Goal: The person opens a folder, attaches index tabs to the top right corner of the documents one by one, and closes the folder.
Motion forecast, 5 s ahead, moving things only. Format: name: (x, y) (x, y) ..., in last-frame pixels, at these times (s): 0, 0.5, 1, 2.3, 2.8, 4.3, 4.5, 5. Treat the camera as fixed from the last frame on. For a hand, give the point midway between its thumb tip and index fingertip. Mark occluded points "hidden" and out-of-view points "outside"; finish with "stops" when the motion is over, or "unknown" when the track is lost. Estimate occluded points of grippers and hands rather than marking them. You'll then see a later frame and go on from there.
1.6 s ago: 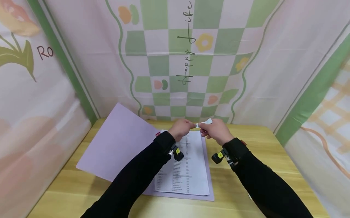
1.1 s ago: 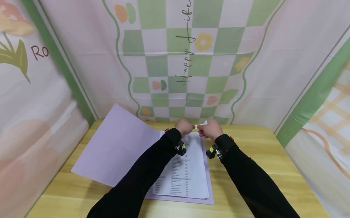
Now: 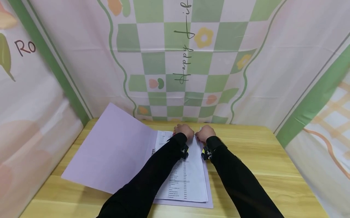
left hand: (196, 134) (195, 134) (197, 137) (195, 150) (168, 183) (163, 183) stops
right hand: (205, 137) (205, 137) (205, 137) (202, 177) (203, 179) (203, 167) (203, 168) (203, 161)

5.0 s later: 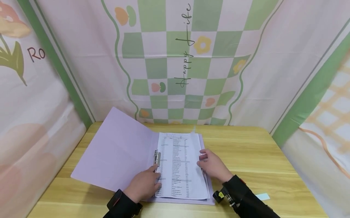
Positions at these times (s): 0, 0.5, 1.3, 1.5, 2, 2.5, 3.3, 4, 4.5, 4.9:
printed document sheet: (181, 164) (181, 163) (177, 161) (176, 160) (175, 158) (163, 154) (164, 153) (147, 160) (141, 160) (143, 158)
left hand: (166, 182) (170, 182) (171, 184) (171, 184) (171, 184) (164, 184) (171, 165) (142, 169) (122, 175) (155, 184)
right hand: (204, 160) (205, 164) (193, 160) (193, 157) (190, 147) (175, 161) (171, 174) (183, 174) stops

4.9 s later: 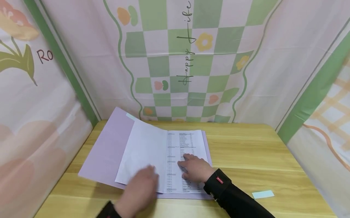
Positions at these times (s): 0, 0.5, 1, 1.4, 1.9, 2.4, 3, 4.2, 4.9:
light blue index tab pad: (263, 194) (263, 194) (263, 194) (263, 194) (263, 194) (263, 194) (263, 194) (265, 199) (251, 173)
left hand: (158, 181) (173, 201) (170, 200) (170, 204) (174, 203) (175, 204) (174, 207) (176, 206) (173, 203)
right hand: (186, 171) (181, 174) (173, 155) (174, 141) (172, 177) (198, 182) (222, 182) (279, 205) (260, 177)

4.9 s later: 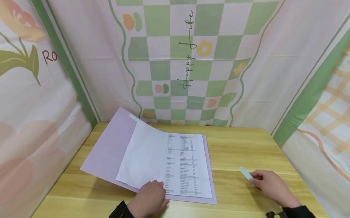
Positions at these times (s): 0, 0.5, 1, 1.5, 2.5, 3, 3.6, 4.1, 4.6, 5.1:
light blue index tab: hidden hidden hidden (186, 171) (189, 174) (198, 167) (204, 166) (213, 165) (220, 164) (234, 170)
light blue index tab pad: (247, 174) (197, 163) (187, 173) (187, 180) (184, 179) (184, 178) (182, 182) (181, 166) (212, 188) (238, 206)
left hand: (170, 203) (193, 177) (194, 172) (188, 175) (190, 177) (191, 177) (192, 185) (183, 169) (219, 188) outside
right hand: (255, 180) (208, 167) (195, 175) (195, 175) (196, 175) (206, 171) (213, 170) (222, 169) (229, 168) (243, 174)

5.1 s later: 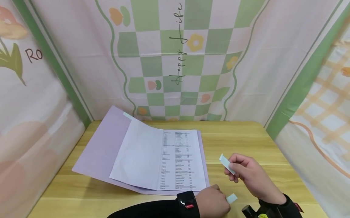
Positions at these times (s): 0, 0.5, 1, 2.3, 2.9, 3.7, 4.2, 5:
light blue index tab: (227, 163) (232, 162) (230, 161) (207, 160) (204, 153) (199, 126) (200, 125) (199, 128)
light blue index tab pad: (231, 199) (244, 182) hidden (250, 173) stops
left hand: (229, 215) (240, 195) (239, 184) (205, 160) (198, 155) (196, 131) stops
right hand: (236, 168) (240, 166) (239, 165) (213, 162) (204, 157) (202, 129) (204, 129) (203, 132)

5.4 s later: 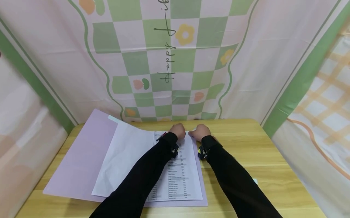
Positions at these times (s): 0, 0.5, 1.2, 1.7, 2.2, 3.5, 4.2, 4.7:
left hand: (189, 134) (190, 137) (191, 140) (195, 145) (196, 146) (193, 167) (189, 174) (190, 173)
right hand: (199, 134) (199, 135) (210, 137) (228, 142) (255, 150) (209, 167) (202, 171) (199, 170)

